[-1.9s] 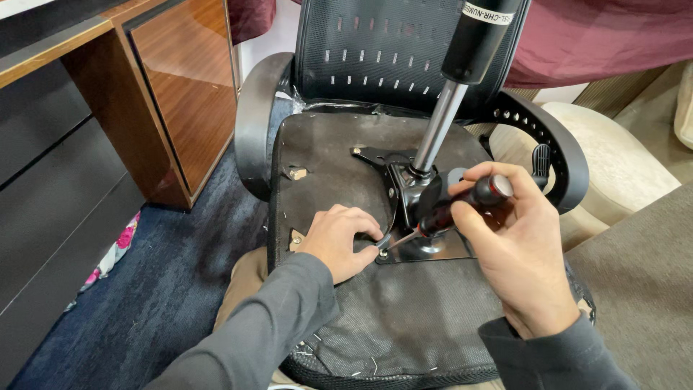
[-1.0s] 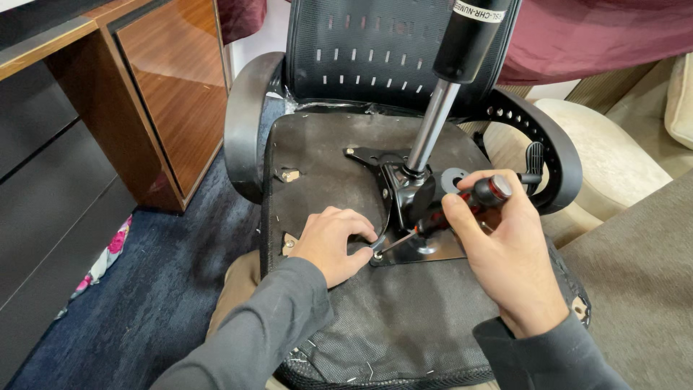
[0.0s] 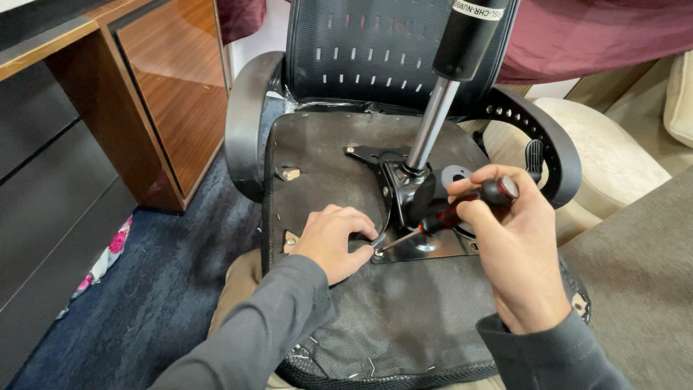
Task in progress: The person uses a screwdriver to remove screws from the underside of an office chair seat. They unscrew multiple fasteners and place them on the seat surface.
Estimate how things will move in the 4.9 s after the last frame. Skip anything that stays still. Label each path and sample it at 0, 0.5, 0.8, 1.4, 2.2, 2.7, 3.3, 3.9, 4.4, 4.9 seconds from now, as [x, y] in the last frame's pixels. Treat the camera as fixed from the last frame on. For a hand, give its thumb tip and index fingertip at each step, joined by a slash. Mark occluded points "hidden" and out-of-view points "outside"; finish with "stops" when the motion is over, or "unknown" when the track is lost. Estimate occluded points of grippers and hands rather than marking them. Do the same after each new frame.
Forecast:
right hand: [464, 202]/[472, 178] [450, 191]/[465, 171] [449, 191]/[463, 179] [449, 211]/[464, 177] [445, 202]/[452, 184] [449, 190]/[459, 182] [454, 211]/[466, 181] [448, 197]/[463, 178] [462, 209]/[475, 181] [446, 188]/[461, 179]

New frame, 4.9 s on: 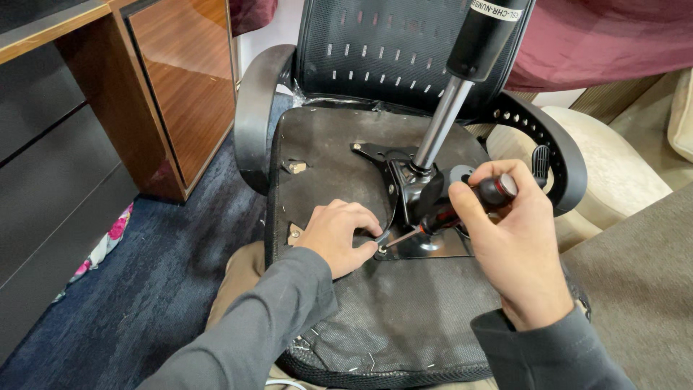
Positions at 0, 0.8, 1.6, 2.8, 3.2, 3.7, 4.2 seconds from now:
right hand: [455, 186]/[471, 177] [449, 196]/[469, 173] [449, 207]/[469, 180] [428, 219]/[439, 197] [434, 213]/[448, 189] [422, 219]/[442, 212] [435, 216]/[446, 203]

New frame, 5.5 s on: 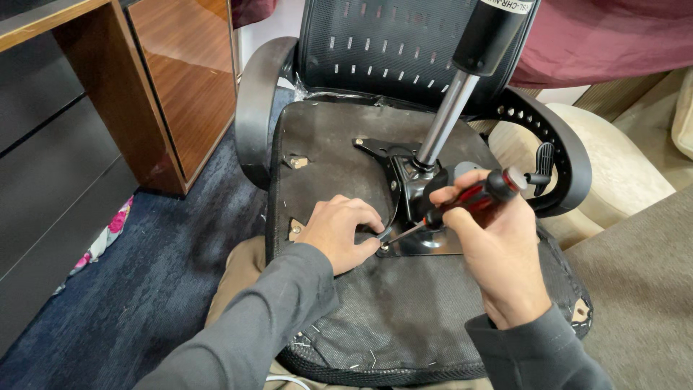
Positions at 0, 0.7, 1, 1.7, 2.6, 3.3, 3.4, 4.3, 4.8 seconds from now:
right hand: [450, 212]/[460, 188] [434, 210]/[453, 192] [435, 200]/[443, 195] [450, 202]/[459, 178] [441, 204]/[446, 198] [443, 209]/[453, 196] [444, 210]/[454, 194] [434, 221]/[450, 206] [451, 213]/[464, 181]

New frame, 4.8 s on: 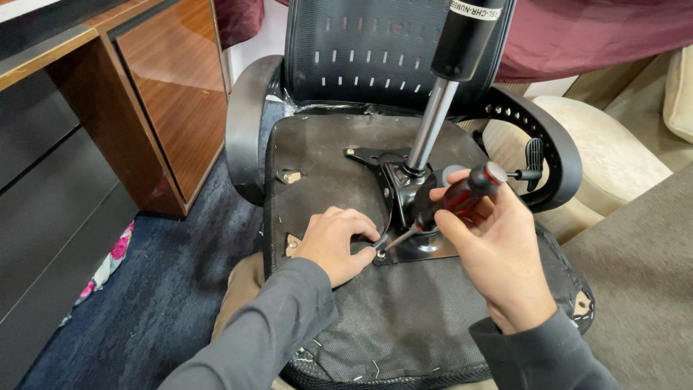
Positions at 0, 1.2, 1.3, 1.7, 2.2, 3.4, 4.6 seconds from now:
left hand: [370, 251]/[372, 242] [370, 253]/[372, 242] [370, 253]/[372, 242] [351, 238]/[371, 238] [356, 240]/[370, 240] [365, 247]/[372, 240] [365, 246]/[371, 240]
right hand: [440, 217]/[451, 185] [435, 207]/[438, 204] [434, 215]/[445, 205] [421, 230]/[429, 211] [432, 222]/[441, 193] [437, 213]/[449, 192] [441, 213]/[455, 189]

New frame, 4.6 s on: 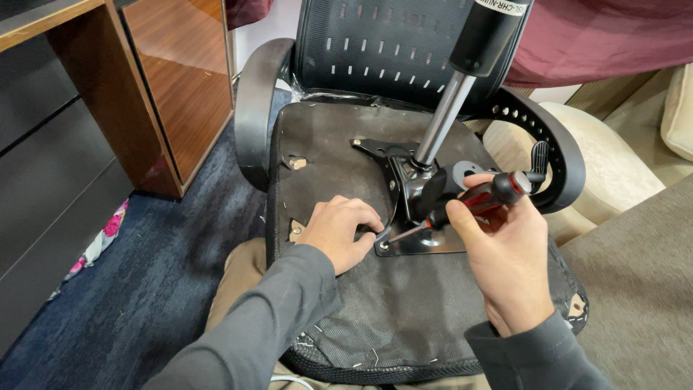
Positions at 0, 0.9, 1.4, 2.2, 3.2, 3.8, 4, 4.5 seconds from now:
red and black screwdriver: [452, 208] [453, 211] [455, 207] [460, 210] [417, 261] stops
left hand: [370, 238]/[376, 233] [371, 238]/[377, 232] [372, 239]/[378, 233] [374, 244]/[384, 236] [383, 247]/[375, 242] [392, 249]/[385, 241] [387, 245]/[381, 243] [387, 247]/[379, 243]
right hand: [451, 209]/[466, 186] [451, 217]/[462, 191] [444, 199]/[452, 190] [467, 210]/[483, 181] [411, 277]/[416, 267] [411, 276]/[412, 251] [411, 277]/[410, 246] [409, 279]/[411, 240]

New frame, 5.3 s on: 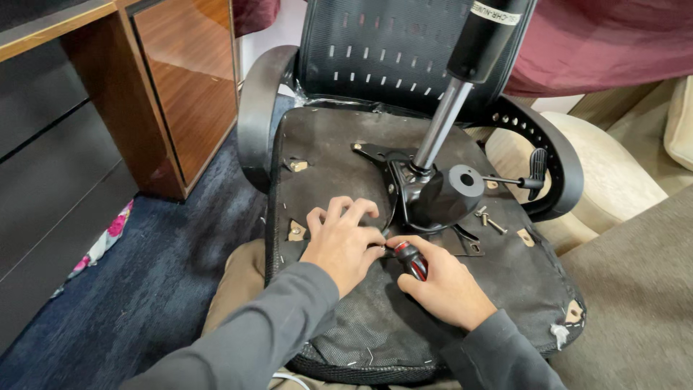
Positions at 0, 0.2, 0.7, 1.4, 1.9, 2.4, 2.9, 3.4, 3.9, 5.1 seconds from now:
red and black screwdriver: [414, 263] [407, 251] [401, 229] [396, 236] [406, 233] [456, 261] [508, 260] [469, 280] [459, 277] [469, 225]
silver screw: hidden [380, 245] [379, 245] hidden hidden [419, 263] [475, 261] [483, 255] [483, 255] hidden
left hand: [381, 254]/[378, 249] [371, 247]/[371, 241] [349, 236]/[367, 229] [370, 244]/[369, 245] [369, 238]/[375, 234] [416, 272]/[410, 270] [407, 256]/[408, 261] [393, 247]/[398, 229] [383, 233]/[389, 228] [387, 231]/[387, 225]
right hand: [404, 282]/[393, 241] [383, 261]/[386, 239] [385, 237]/[402, 239] [380, 249]/[399, 248] [393, 245]/[391, 244] [426, 256]/[425, 259] [483, 264]/[482, 260] [442, 287]/[455, 280] [432, 291]/[446, 273] [436, 219]/[468, 202]

